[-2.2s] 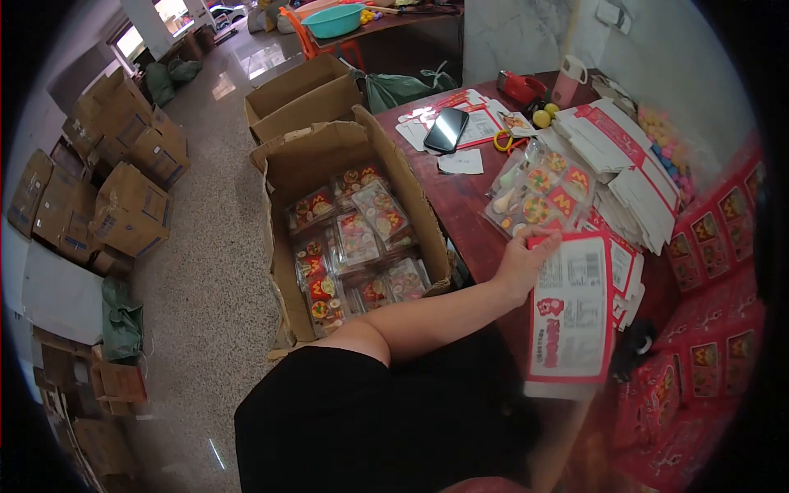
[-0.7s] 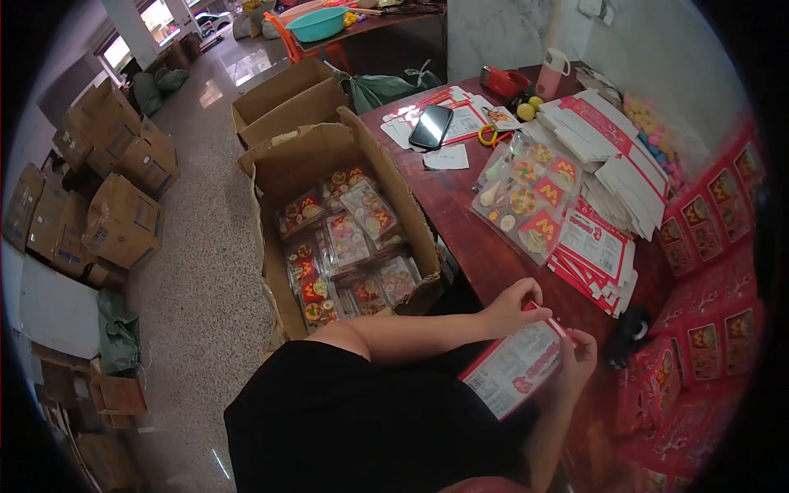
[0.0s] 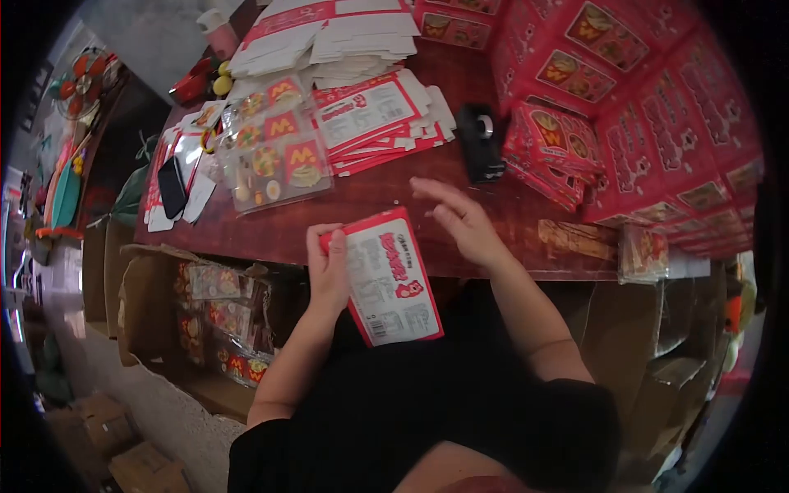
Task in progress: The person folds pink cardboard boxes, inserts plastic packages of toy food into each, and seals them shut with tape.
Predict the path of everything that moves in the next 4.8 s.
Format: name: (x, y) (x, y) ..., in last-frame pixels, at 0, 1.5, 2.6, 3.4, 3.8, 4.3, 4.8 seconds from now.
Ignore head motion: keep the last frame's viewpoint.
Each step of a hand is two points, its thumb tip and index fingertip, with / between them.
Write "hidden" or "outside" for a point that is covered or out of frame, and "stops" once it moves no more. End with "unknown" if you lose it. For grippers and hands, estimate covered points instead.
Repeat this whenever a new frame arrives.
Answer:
pink cardboard box: (387, 279) (369, 283) (374, 260) (355, 178) (374, 188) (388, 190) (426, 157)
left hand: (334, 231)/(338, 230) (383, 210)/(384, 212) (344, 194)/(347, 194) (287, 204)/(297, 191) (300, 206)/(309, 194) (306, 205)/(319, 194) (423, 240)/(405, 180)
right hand: (442, 204)/(428, 187) (409, 237)/(382, 187) (458, 176)/(441, 171) (494, 182)/(494, 183) (461, 199)/(458, 157) (469, 185)/(448, 166) (456, 207)/(473, 169)

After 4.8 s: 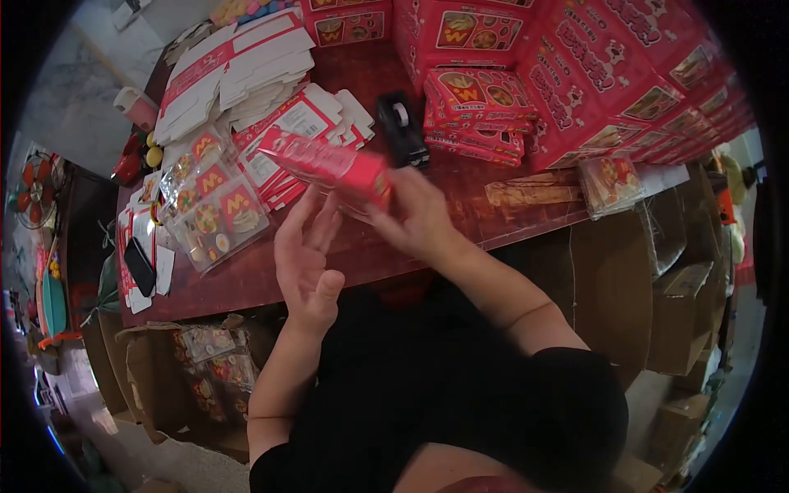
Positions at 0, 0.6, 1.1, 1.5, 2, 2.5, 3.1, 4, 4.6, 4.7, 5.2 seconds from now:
pink cardboard box: (330, 170) (481, 83) stops
pink cardboard box: (286, 133) (286, 133) (286, 133) (286, 133) (281, 143) (276, 216) (283, 282) (251, 305) (288, 282) (286, 284) (283, 293)
clear plastic package of toy food: (219, 223) (219, 223) (219, 223) (219, 223) (219, 223) (219, 223) (219, 223) (298, 142) (340, 131) (338, 138) (319, 200)
left hand: (330, 260)/(303, 205) (191, 308)/(191, 299) (225, 370)/(229, 369) (282, 362)/(279, 362) (215, 283)/(192, 262) (211, 269)/(187, 242) (295, 310)/(266, 279) (263, 319)/(250, 299) (285, 291)/(280, 273) (283, 293)/(278, 275) (287, 297)/(279, 277)
right hand: (374, 209)/(375, 167) (434, 162)/(434, 162) (327, 282)/(327, 278) (324, 258)/(318, 251) (293, 142)/(308, 98) (290, 158)/(301, 138) (294, 265)/(291, 253) (353, 106)/(341, 108) (363, 142)/(365, 111) (358, 143)/(357, 112) (341, 154)/(333, 158)

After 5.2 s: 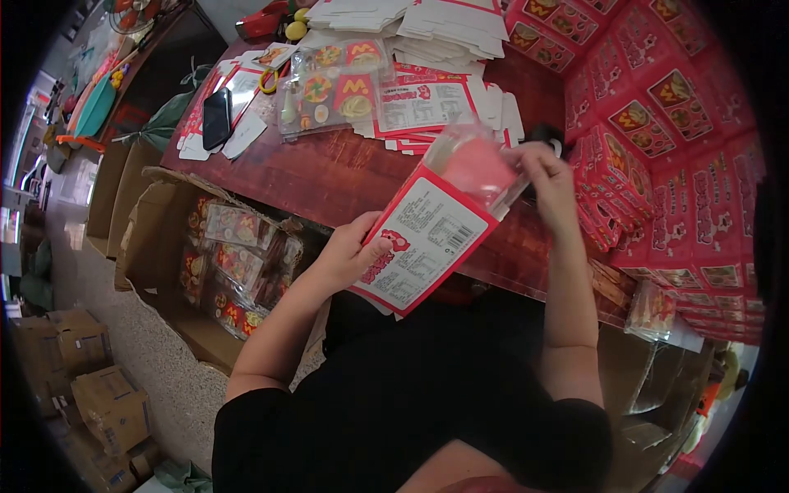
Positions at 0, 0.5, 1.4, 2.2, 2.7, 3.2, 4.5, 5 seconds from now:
pink cardboard box: (422, 240) (392, 200) stops
pink cardboard box: (425, 105) (424, 105) (457, 243) (379, 231) (367, 222) (429, 223) (310, 151) (310, 151)
pink cardboard box: hidden hidden (422, 95) (422, 95) (422, 95) (422, 95) (434, 97) (483, 70)
clear plastic package of toy food: (328, 100) (328, 100) (328, 100) (328, 100) (420, 52) (508, 128) hidden hidden
left hand: (393, 241)/(389, 218) (425, 161)/(408, 127) (446, 243)/(441, 245) (362, 238)/(366, 224) (351, 230)/(350, 209) (398, 225)/(395, 198) (393, 152)/(388, 115) (393, 114)/(373, 79)
right hand: (525, 155)/(512, 152) (456, 94)/(471, 92) (487, 255)/(493, 234) (392, 89)/(367, 77) (505, 65)/(486, 62) (554, 150)/(562, 126) (457, 99)/(486, 91) (520, 57)/(526, 56)

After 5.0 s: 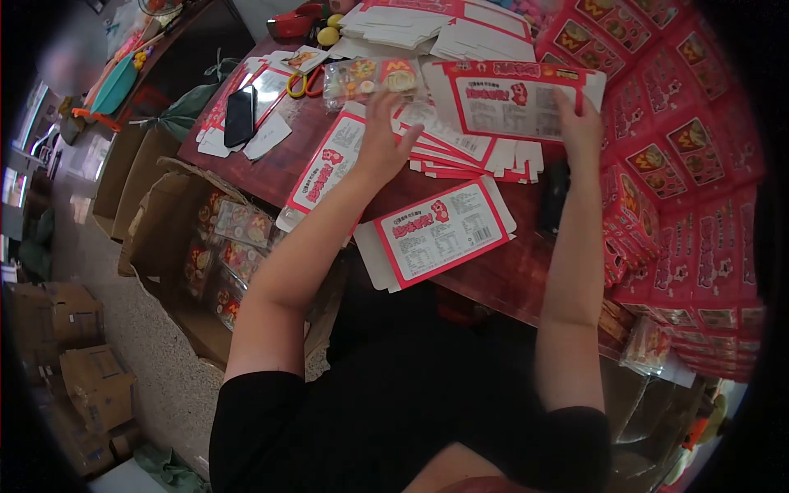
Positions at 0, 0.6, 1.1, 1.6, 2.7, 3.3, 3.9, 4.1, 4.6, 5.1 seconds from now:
pink cardboard box: (514, 102) (432, 226) (368, 225) (363, 191) (378, 206) (454, 240) (472, 244) (482, 252) (473, 271) (470, 278)
clear plastic package of toy food: (374, 81) (374, 81) (374, 81) (374, 81) (472, 121) (568, 152) hidden hidden hidden hidden
left hand: (424, 138)/(407, 100) (404, 236)/(421, 237) (353, 190)/(385, 194) (359, 211)/(337, 164) (351, 219)/(351, 191) (422, 240)/(426, 226) (447, 246)/(445, 226) (471, 238)/(460, 200) (462, 205)/(460, 192) (474, 204)/(469, 193)
right hand: (551, 95)/(557, 93) (453, 226)/(457, 206) (393, 190)/(390, 175) (376, 171)/(381, 158) (558, 68)/(532, 78) (573, 172)/(584, 146) (535, 201)/(532, 182) (514, 221)/(517, 202) (521, 213)/(509, 207) (512, 215)/(510, 210)

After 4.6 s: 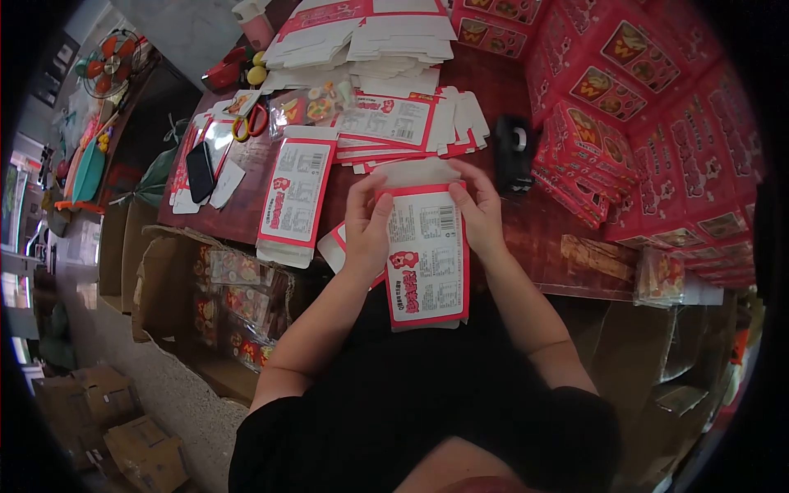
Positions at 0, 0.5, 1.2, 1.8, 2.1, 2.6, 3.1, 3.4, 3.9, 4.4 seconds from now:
pink cardboard box: (425, 253) (427, 261) (414, 260) (411, 256) (421, 193) (451, 265) (443, 288) (443, 292) (441, 289) (416, 262)
left hand: (390, 194)/(386, 182) (404, 189)/(398, 179) (386, 206)/(377, 198) (369, 209)/(356, 196) (329, 189)/(336, 182) (443, 257)/(429, 236) (407, 228)/(408, 227) (423, 232)/(408, 219) (407, 230)/(412, 229) (367, 190)/(379, 195)
right hand: (455, 182)/(445, 180) (447, 187)/(445, 183) (459, 201)/(445, 179) (467, 204)/(465, 165) (437, 296)/(445, 230) (468, 248)/(495, 199) (470, 235)/(473, 221) (464, 238)/(471, 230) (471, 231)/(464, 225) (529, 175)/(528, 174)

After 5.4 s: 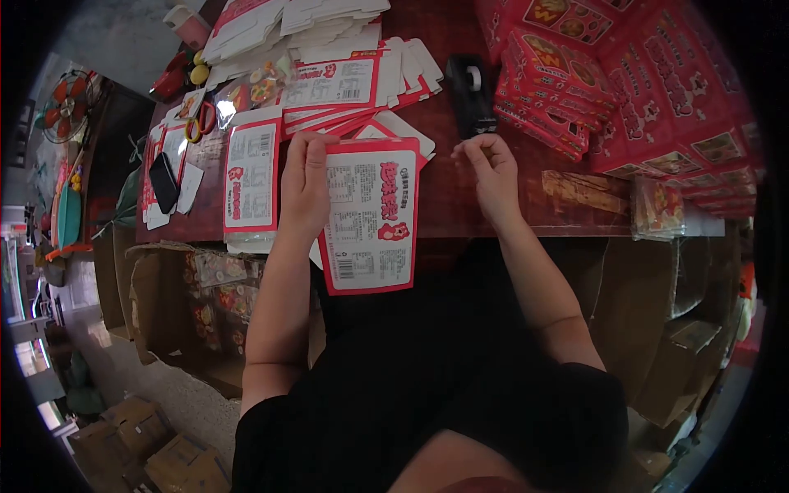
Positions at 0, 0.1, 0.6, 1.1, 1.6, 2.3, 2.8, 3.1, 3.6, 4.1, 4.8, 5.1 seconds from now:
pink cardboard box: (382, 131) (382, 131) (382, 131) (382, 131) (382, 131) (382, 131) (382, 131) (382, 131) (371, 193) (400, 205) stops
pink cardboard box: (369, 217) (367, 231) (378, 242) (373, 164) (353, 149) (363, 152) (384, 128) (476, 87) (572, 59) stops
left hand: (318, 140)/(334, 144) (340, 146)/(351, 152) (375, 170)/(373, 169) (286, 157)/(290, 144) (278, 172)/(290, 159) (281, 171)/(293, 155) (304, 155)/(314, 140) (354, 163)/(333, 115) (364, 182)/(338, 153) (369, 166)/(347, 129) (359, 148)/(345, 134) (362, 149)/(363, 144)
right hand: (466, 147)/(465, 142) (444, 166)/(437, 141) (398, 185)/(375, 138) (486, 112)/(488, 112) (492, 128)/(491, 129) (449, 146)/(456, 113) (421, 185)/(428, 132) (528, 108)/(531, 94) (484, 144)/(499, 123) (413, 142)/(419, 106) (400, 142)/(405, 136) (410, 122)/(407, 125)

